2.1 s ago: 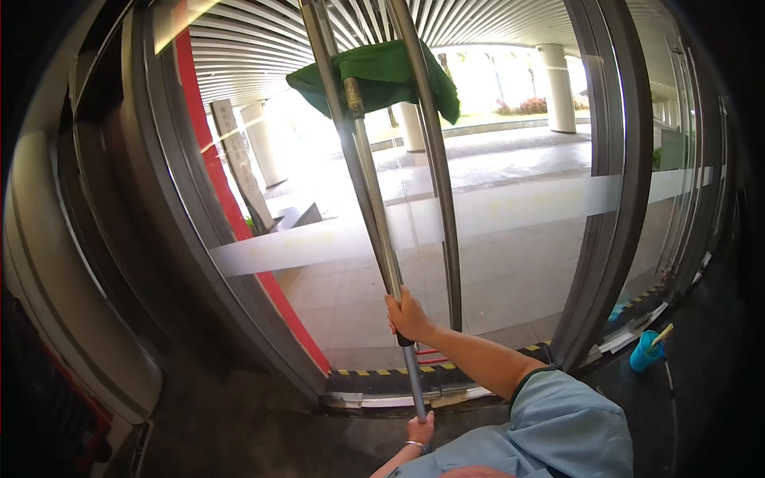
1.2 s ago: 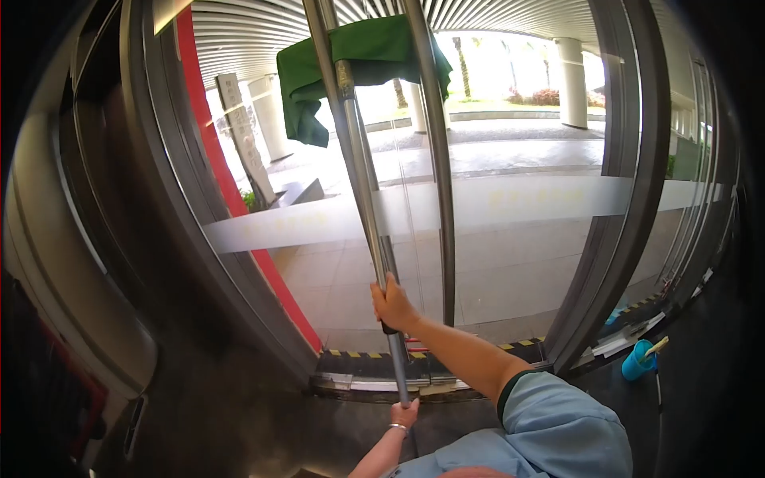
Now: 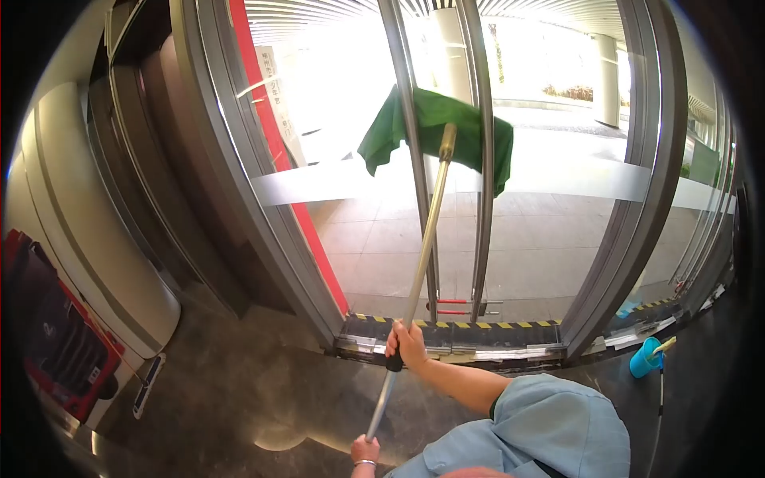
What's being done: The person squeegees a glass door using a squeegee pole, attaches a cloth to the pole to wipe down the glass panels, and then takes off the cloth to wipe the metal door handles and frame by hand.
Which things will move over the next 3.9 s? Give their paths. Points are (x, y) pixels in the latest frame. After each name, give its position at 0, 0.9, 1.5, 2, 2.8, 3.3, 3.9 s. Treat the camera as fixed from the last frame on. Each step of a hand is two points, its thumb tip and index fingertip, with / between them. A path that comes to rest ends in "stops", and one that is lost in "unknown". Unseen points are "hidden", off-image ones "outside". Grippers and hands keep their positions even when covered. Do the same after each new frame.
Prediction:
long-handled metal squeegee: (415, 293) (365, 148) (395, 195) (366, 321) (230, 235) (204, 189) (203, 128)
green cloth: (438, 125) outside (430, 50) (436, 110) (197, 82) (168, 78) (168, 43)
left hand: (375, 438)/(370, 442) (392, 355)/(387, 369) (410, 342)/(405, 359) (380, 449)/(376, 458) (320, 401)/(323, 414) (282, 329)/(281, 342) (273, 238)/(278, 252)
right hand: (395, 323)/(397, 332) (353, 141)/(358, 156) (376, 121)/(382, 134) (337, 350)/(340, 351) (213, 257)/(215, 246) (196, 199)/(200, 194) (210, 163)/(217, 142)

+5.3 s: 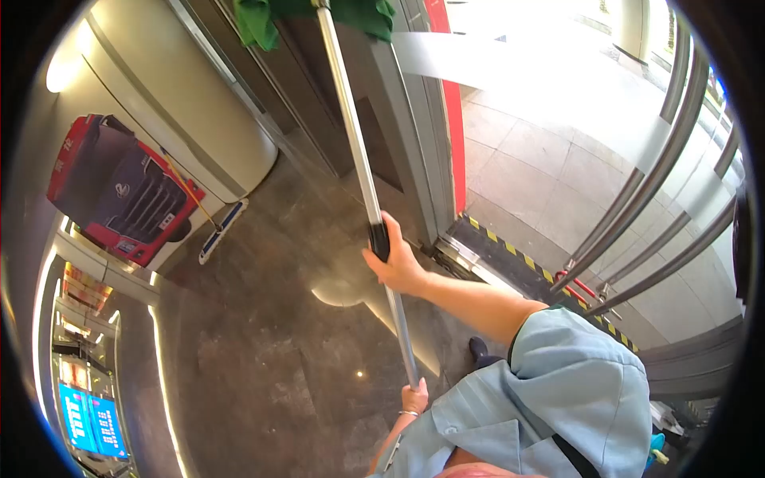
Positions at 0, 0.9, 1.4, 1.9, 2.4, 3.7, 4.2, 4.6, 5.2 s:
long-handled metal squeegee: (372, 203) (436, 300) (438, 311) (437, 322) (424, 325) (512, 388) (494, 379) (504, 405) (510, 362)
green cloth: (313, 12) (407, 176) (421, 198) (425, 213) (430, 138) (687, 412) (676, 426) (640, 439) (635, 444)
left hand: (424, 379)/(425, 392) (427, 437)/(427, 441) (423, 441)/(421, 443) (426, 443)/(424, 447) (413, 431)/(403, 422) (396, 433)/(391, 433) (404, 425)/(401, 422) (419, 451)/(416, 444) (430, 455)/(423, 453)
right hand: (368, 255)/(381, 215) (418, 307)/(420, 306) (420, 314)/(423, 314) (427, 318)/(429, 323) (412, 370)/(414, 370) unknown

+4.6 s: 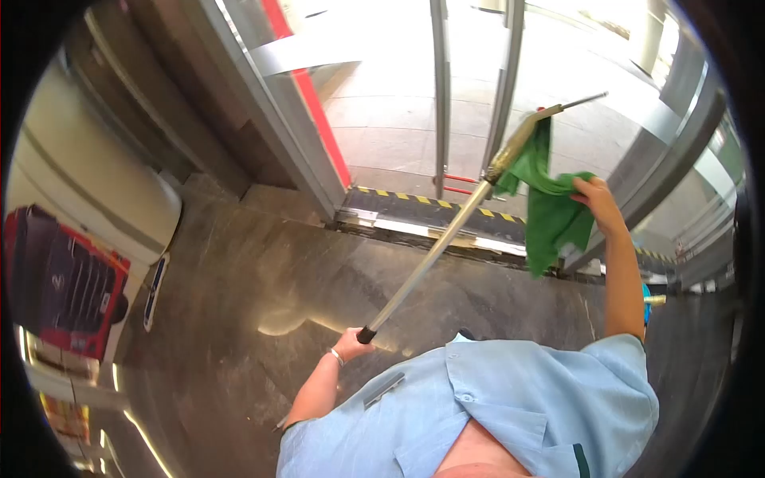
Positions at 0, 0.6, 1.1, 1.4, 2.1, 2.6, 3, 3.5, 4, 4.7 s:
long-handled metal squeegee: (421, 270) (384, 207) (383, 212) (421, 198) (253, 181) (165, 173) (179, 146) (215, 104) (281, 63) (469, 72)
green cloth: (550, 206) (589, 259) (545, 333) (513, 281) (319, 229) (272, 83) (259, 83) (327, 164) (392, 168) (560, 288)
left hand: (374, 348)/(367, 343) (371, 326)/(366, 329) (386, 301)/(383, 304) (422, 290)/(422, 263) (314, 246)/(308, 242) (236, 195)/(234, 193) (244, 156)/(241, 156) (254, 141)/(251, 142) (286, 139)/(284, 141) (455, 172)/(453, 173)
right hand: (578, 178)/(570, 181) (588, 245)/(610, 228) (555, 335)/(553, 337) (528, 273)/(515, 274) (320, 242)/(314, 225) (268, 91)/(273, 80) (255, 91)/(255, 81) (326, 161)/(327, 160) (403, 169)/(405, 162) (560, 292)/(560, 284)

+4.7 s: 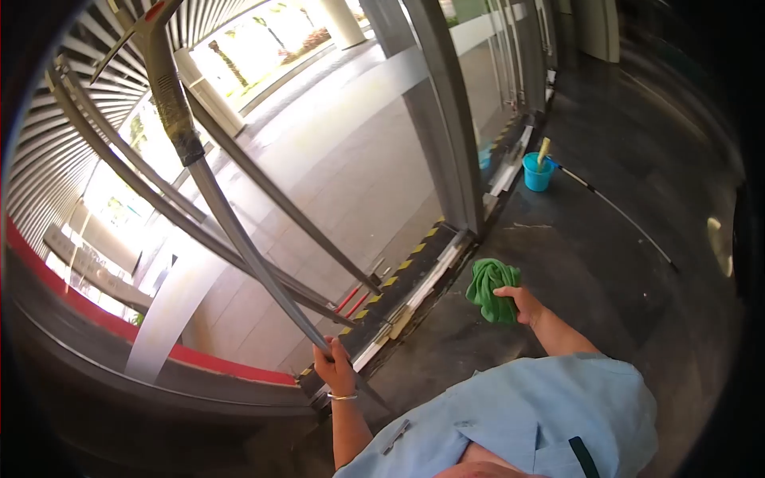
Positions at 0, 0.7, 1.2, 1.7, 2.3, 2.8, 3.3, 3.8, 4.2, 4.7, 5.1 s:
long-handled metal squeegee: (253, 261) (482, 119) (549, 61) (519, 46) (519, 43) (512, 44) (487, 63) (484, 73) (480, 117) (490, 182) (524, 229)
green cloth: (494, 289) (596, 259) (639, 187) (628, 160) (599, 109) (569, 94) (537, 120) (549, 126) (552, 140) (518, 86) (502, 80)
left hand: (334, 340)/(334, 341) (505, 153)/(504, 152) (560, 69)/(557, 72) (528, 53)/(525, 55) (528, 51)/(527, 54) (536, 73)/(531, 71) (528, 116)/(521, 122) (539, 127)/(527, 123) (533, 145)/(522, 151) (536, 211)/(542, 222) (567, 267)/(580, 283)
right hand: (498, 292)/(490, 286) (603, 246)/(601, 240) (639, 180)/(636, 178) (630, 158)/(630, 157) (600, 105)/(597, 105) (563, 82)/(557, 85) (538, 105)/(527, 107) (534, 112)/(524, 113) (546, 125)/(543, 128) (501, 54)/(494, 61) (488, 51)/(477, 51)

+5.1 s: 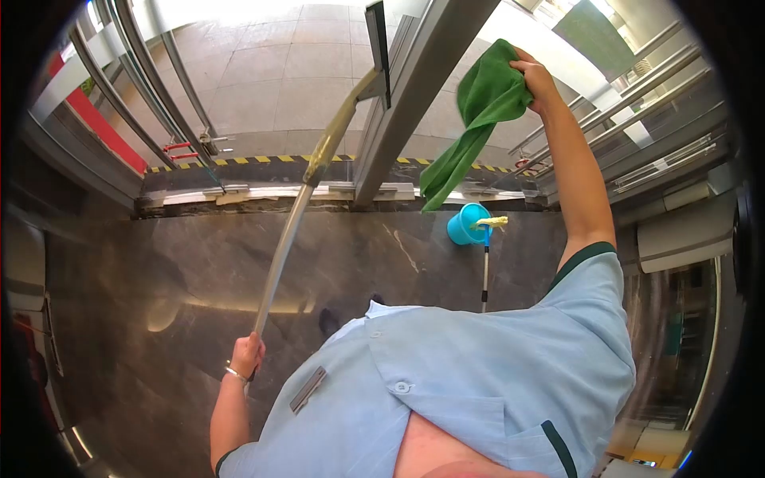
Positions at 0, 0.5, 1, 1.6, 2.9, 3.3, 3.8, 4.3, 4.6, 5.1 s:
long-handled metal squeegee: (281, 255) (274, 291) (263, 299) (284, 315) (304, 247) (257, 167) outside outside outside (257, 12)
green cloth: (484, 108) (449, 138) (411, 176) (413, 136) (410, 121) outside hidden hidden hidden hidden
left hand: (252, 333)/(260, 356) (246, 354)/(251, 377) (243, 361)/(249, 385) (257, 372)/(258, 391) (282, 325)/(277, 342) (264, 268)/(257, 273) (297, 273)/(292, 282) (289, 241)/(284, 259) (273, 183)/(266, 211) (261, 267)/(258, 280)
right hand: (512, 60)/(502, 46) (480, 87)/(462, 78) (426, 131)/(430, 126) (436, 59)/(436, 63) (471, 135)/(479, 113) (267, 240)/(260, 214) outside outside unknown

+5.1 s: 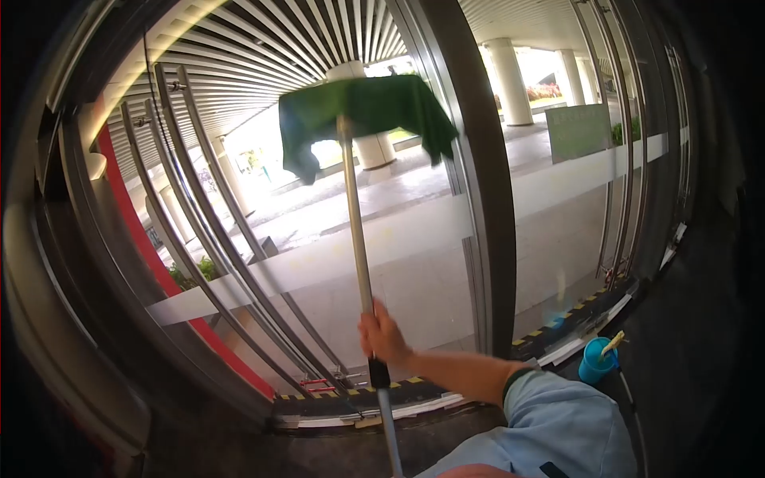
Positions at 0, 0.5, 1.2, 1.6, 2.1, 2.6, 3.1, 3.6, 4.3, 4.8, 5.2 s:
long-handled metal squeegee: (365, 287) (329, 179) (336, 142) (357, 193) (371, 241) (390, 346) (412, 398) (443, 402) (518, 407) (546, 397) (587, 373)
green cloth: (362, 110) outside outside outside (345, 36) (384, 170) (421, 278) (460, 273) (595, 277) (637, 225) (653, 228)
left hand: (416, 467)/(414, 477) (406, 377)/(403, 396) (383, 295)/(398, 311) (421, 392)/(417, 408) (423, 463)/(421, 473) (410, 470)/(409, 477) outside outside (489, 473)/(479, 476) (495, 458)/(487, 458) (533, 426)/(531, 420)
right hand: (364, 314)/(360, 298) (329, 244)/(347, 198) (303, 75)/(323, 46) (359, 263)/(371, 227) (351, 266)/(361, 244) (378, 393)/(381, 386) (397, 412)/(402, 408) (417, 441)/(422, 437) (626, 272)/(621, 261) (674, 172)/(667, 174) (684, 169)/(685, 169)

